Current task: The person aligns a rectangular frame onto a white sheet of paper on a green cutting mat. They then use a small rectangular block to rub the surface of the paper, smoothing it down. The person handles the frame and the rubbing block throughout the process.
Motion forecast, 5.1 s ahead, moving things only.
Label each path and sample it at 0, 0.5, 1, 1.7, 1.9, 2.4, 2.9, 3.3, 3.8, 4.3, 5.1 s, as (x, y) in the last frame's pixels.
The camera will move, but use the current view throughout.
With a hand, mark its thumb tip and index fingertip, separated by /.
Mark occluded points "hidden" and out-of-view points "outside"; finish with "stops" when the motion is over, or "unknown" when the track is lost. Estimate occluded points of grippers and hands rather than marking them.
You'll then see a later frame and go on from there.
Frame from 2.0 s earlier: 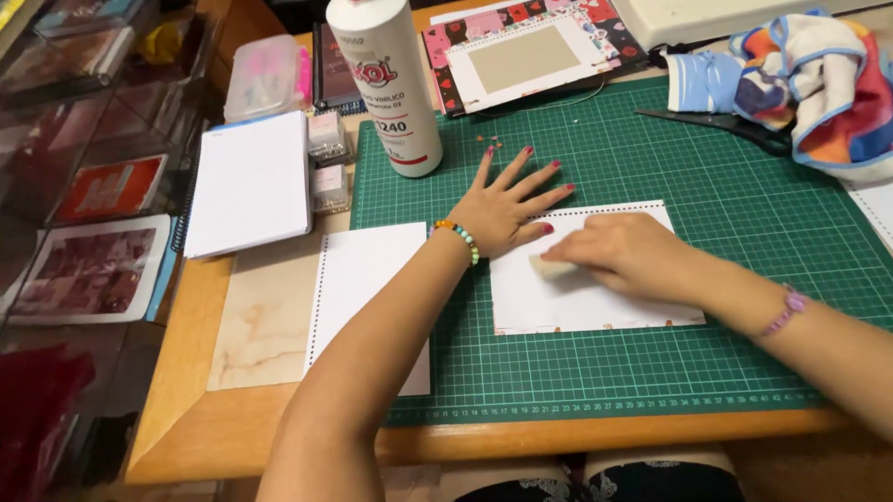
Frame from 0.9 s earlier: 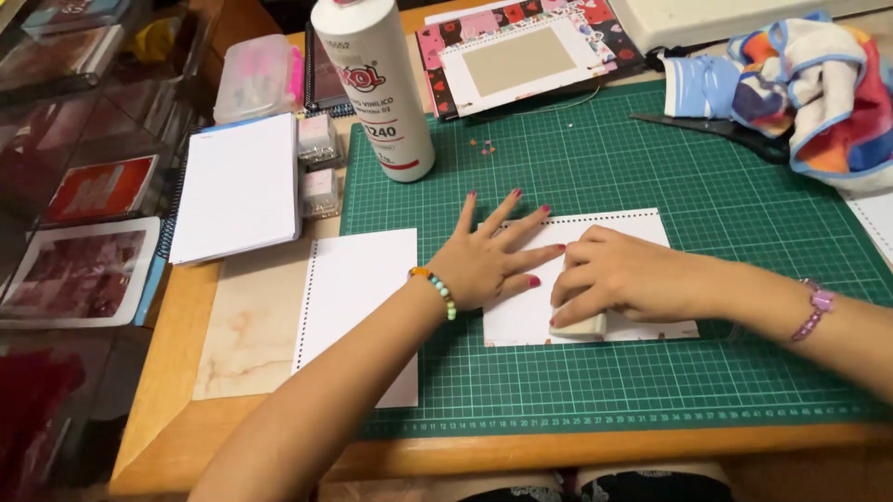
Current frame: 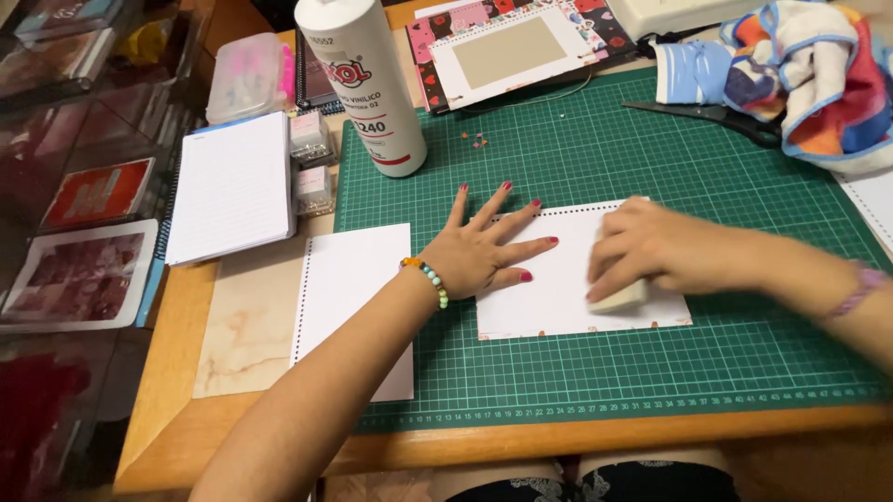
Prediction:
small beige rubbing block: (619, 276) (694, 275) (715, 270) (733, 212) (726, 209) (604, 264) (538, 293) (490, 295) (608, 267) (522, 253) (591, 245)
left hand: (530, 276)/(556, 239) (530, 276)/(558, 238) (530, 276)/(556, 239) (533, 238)/(530, 243) (561, 246)/(535, 260) (753, 372)/(683, 287) (761, 369)/(689, 293) (760, 369)/(689, 290) (758, 364)/(675, 291) (751, 360)/(683, 298) (663, 317)/(635, 309)
right hand: (628, 283)/(590, 306) (699, 284)/(661, 315) (717, 284)/(682, 310) (747, 202)/(709, 181) (737, 198)/(706, 177) (622, 270)/(622, 280) (543, 312)/(552, 299) (492, 304)/(504, 298) (633, 300)/(593, 289) (552, 258)/(507, 278) (613, 258)/(571, 263)

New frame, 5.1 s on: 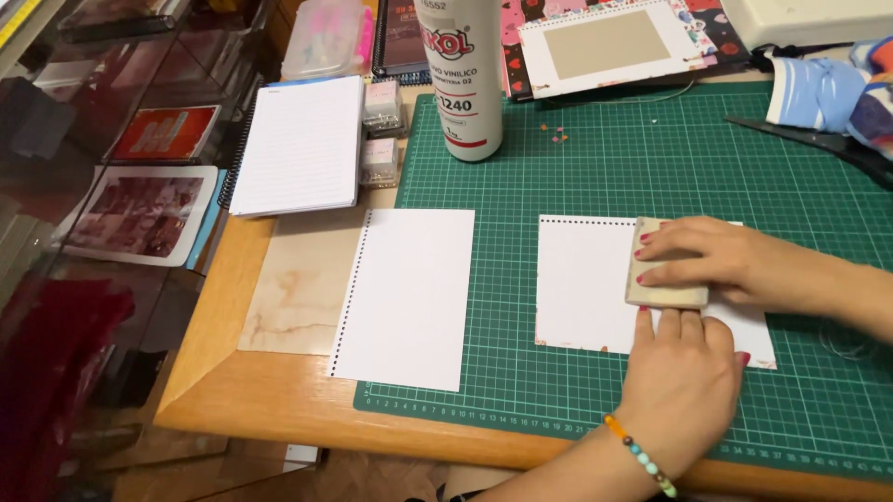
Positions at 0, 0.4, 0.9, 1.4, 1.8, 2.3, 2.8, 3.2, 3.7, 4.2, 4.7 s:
small beige rubbing block: (667, 264) (584, 250) (646, 259) (578, 258) (630, 275) (583, 291) (567, 306) (584, 298) (571, 289) (564, 282) (634, 276)
left hand: (741, 354)/(707, 339) (715, 341)/(694, 327) (699, 339)/(686, 329) (696, 341)/(689, 315) (692, 349)/(685, 329) (691, 353)/(693, 313) (694, 362)/(695, 314) (698, 361)/(689, 326) (703, 359)/(688, 334) (702, 354)/(694, 324) (568, 271)/(576, 228)
right hand: (688, 281)/(641, 280) (580, 267)/(566, 269) (648, 278)/(629, 276) (573, 270)/(566, 277) (634, 290)/(612, 294) (595, 301)/(567, 308) (571, 286)/(573, 310) (593, 294)/(592, 306) (558, 301)/(566, 319) (550, 296)/(549, 310) (635, 289)/(599, 311)

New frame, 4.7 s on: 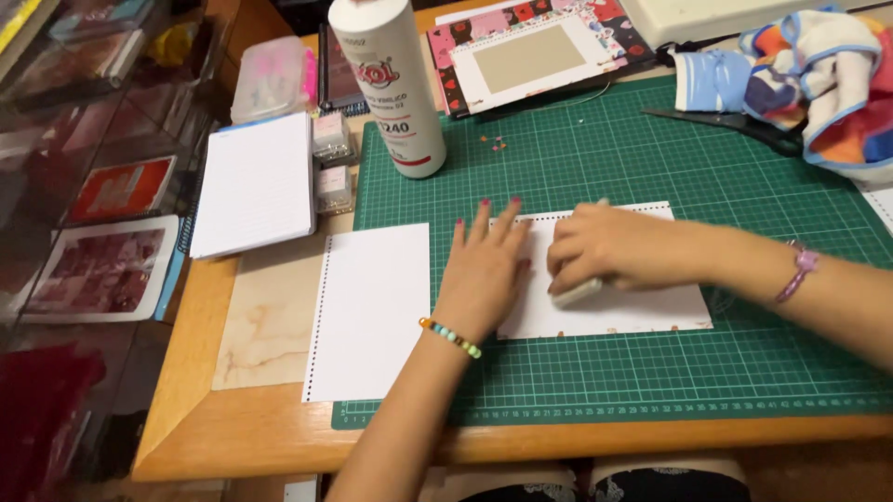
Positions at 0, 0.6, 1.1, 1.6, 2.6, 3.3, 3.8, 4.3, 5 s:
small beige rubbing block: (582, 261) (658, 276) (698, 207) (664, 208) (650, 229) (645, 227) (679, 315) (680, 291) (755, 228)
left hand: (524, 265)/(526, 224) (542, 276)/(554, 239) (584, 263)/(598, 221) (602, 270)/(621, 229) (603, 272)/(607, 218) (606, 271)/(609, 219) (606, 270)/(611, 220) (604, 272)/(609, 220) (608, 270)/(620, 217)
right hand: (585, 272)/(556, 298) (660, 312)/(651, 317) (711, 217)/(685, 203) (672, 215)/(650, 200) (664, 235)/(651, 225) (661, 230)/(648, 222) (703, 316)/(685, 312) (709, 284)/(668, 286) (754, 207)/(723, 190)

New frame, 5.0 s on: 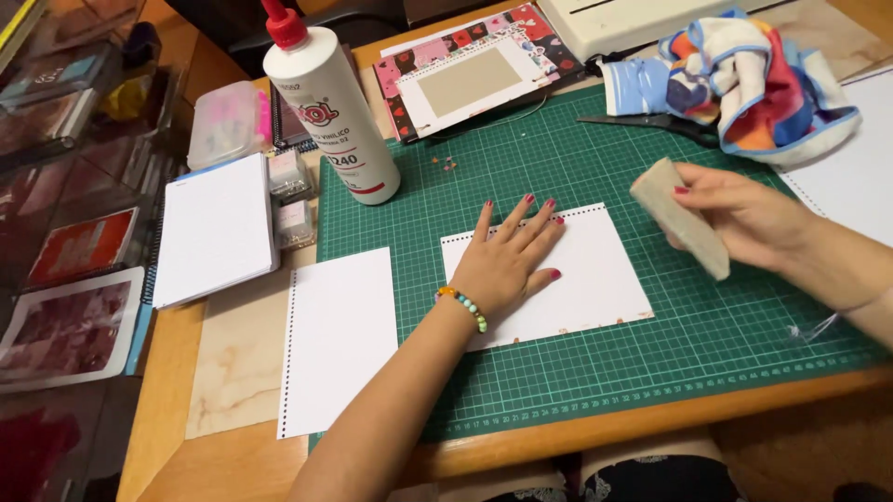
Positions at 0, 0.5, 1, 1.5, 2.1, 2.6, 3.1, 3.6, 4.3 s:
small beige rubbing block: (679, 219) (703, 169) (536, 271) (533, 278) (463, 296) (487, 288) (465, 296) (489, 277) (473, 269)
left hand: (559, 273)/(564, 221) (620, 319)/(576, 262) (664, 334)/(586, 273) (692, 348)/(616, 289) (684, 345)/(616, 260) (688, 345)/(624, 289) (683, 348)/(629, 277) (682, 345)/(621, 290) (686, 343)/(619, 289)
right hand: (674, 200)/(648, 187) (729, 118)/(654, 140) (545, 285)/(543, 286) (540, 302)/(543, 297) (451, 323)/(467, 322) (474, 308)/(479, 323) (456, 333)/(463, 339) (484, 304)/(474, 308) (484, 289)/(452, 300)

